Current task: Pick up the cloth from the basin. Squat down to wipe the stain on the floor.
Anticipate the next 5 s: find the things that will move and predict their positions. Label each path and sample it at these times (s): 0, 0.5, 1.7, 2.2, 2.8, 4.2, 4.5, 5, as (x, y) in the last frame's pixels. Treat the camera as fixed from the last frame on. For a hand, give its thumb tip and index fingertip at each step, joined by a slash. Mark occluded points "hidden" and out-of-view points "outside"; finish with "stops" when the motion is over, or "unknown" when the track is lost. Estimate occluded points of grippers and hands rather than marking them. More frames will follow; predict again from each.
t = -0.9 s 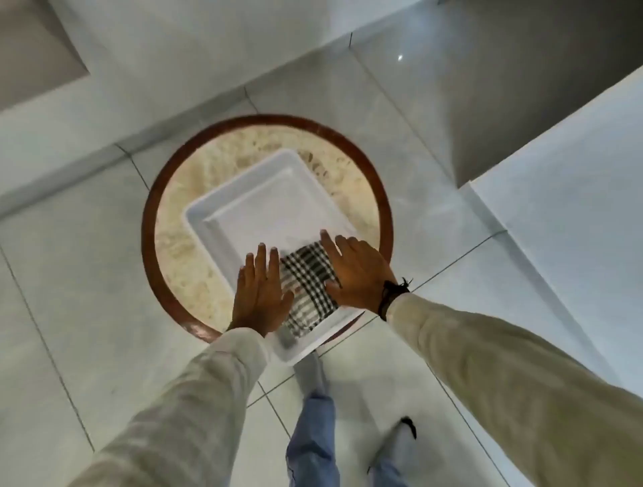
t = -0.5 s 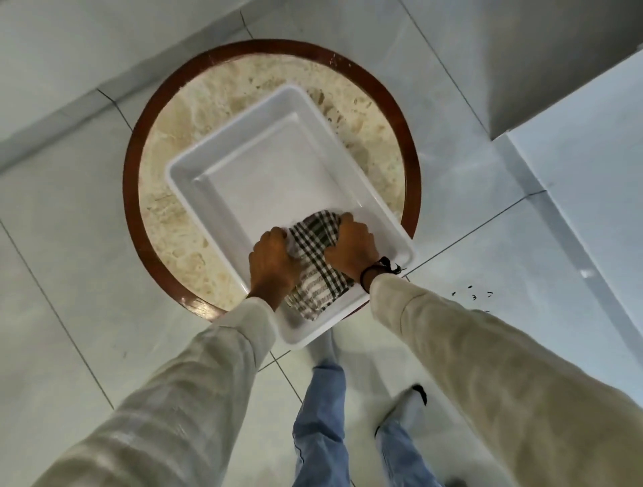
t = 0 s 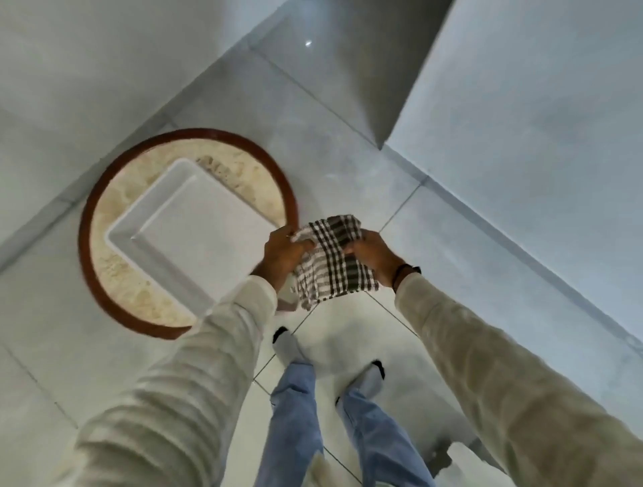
black and white checkered cloth: (333, 259) (413, 311) (407, 300) (395, 292) (399, 293) (417, 296) (413, 284) (425, 280)
left hand: (315, 247)/(310, 241) (402, 284)/(406, 294) (370, 273)/(375, 259) stops
right hand: (349, 256)/(343, 251) (412, 303)/(410, 306) (402, 296)/(406, 294) (379, 288)/(394, 278) (384, 292)/(396, 281) (398, 294)/(413, 283) (396, 283)/(410, 272) (408, 277)/(423, 268)

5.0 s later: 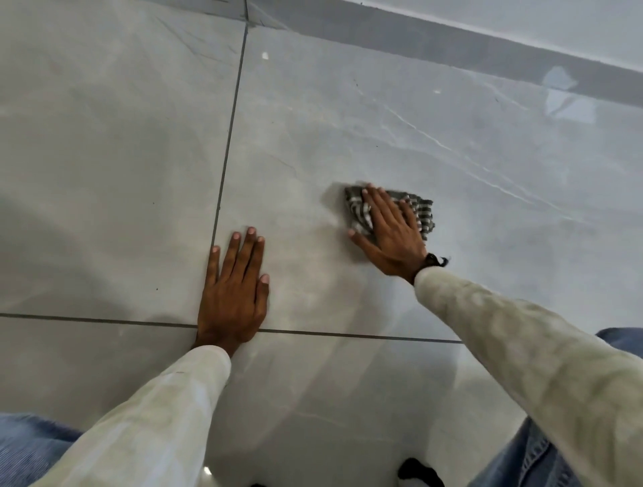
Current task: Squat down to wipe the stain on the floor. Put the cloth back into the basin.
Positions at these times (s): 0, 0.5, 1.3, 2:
black and white checkered cloth: (389, 214) (383, 219) (428, 451) hidden
left hand: (260, 275)/(253, 235) (260, 275)/(254, 235) (302, 370)/(318, 339) unknown
right hand: (352, 229)/(369, 191) (339, 230)/(359, 194) (413, 292)/(339, 358) unknown

